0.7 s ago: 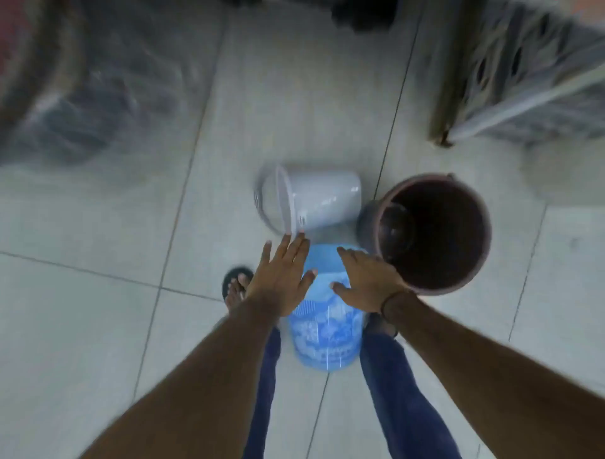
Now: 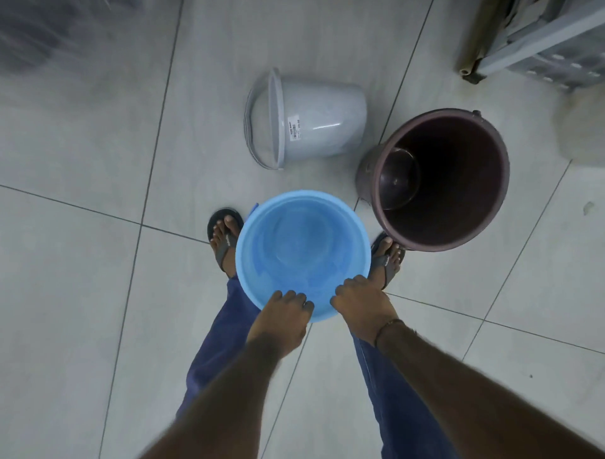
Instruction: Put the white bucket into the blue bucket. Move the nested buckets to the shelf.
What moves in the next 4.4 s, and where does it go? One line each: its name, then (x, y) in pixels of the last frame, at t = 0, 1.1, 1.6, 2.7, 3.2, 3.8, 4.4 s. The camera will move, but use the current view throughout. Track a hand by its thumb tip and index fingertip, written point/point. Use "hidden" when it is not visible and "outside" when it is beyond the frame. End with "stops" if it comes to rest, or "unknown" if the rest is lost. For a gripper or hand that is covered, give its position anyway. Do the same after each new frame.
blue plastic bucket: (302, 254) (309, 270) (309, 270) (309, 270) (309, 270) (304, 269) (335, 304)
white plastic bucket: (315, 119) (296, 120) (256, 116) (305, 201) (315, 316) (304, 294) (353, 361)
left hand: (297, 322)/(300, 314) (285, 151)/(284, 151) (262, 193)/(266, 184) (220, 294)/(213, 307) (280, 362)/(280, 361) (265, 286)/(232, 263) (290, 337)/(247, 317)
right hand: (366, 325)/(358, 323) (293, 96)/(286, 99) (305, 151)/(299, 155) (413, 258)/(409, 263) (374, 324)/(369, 326) (350, 289)/(367, 278) (424, 322)/(438, 308)

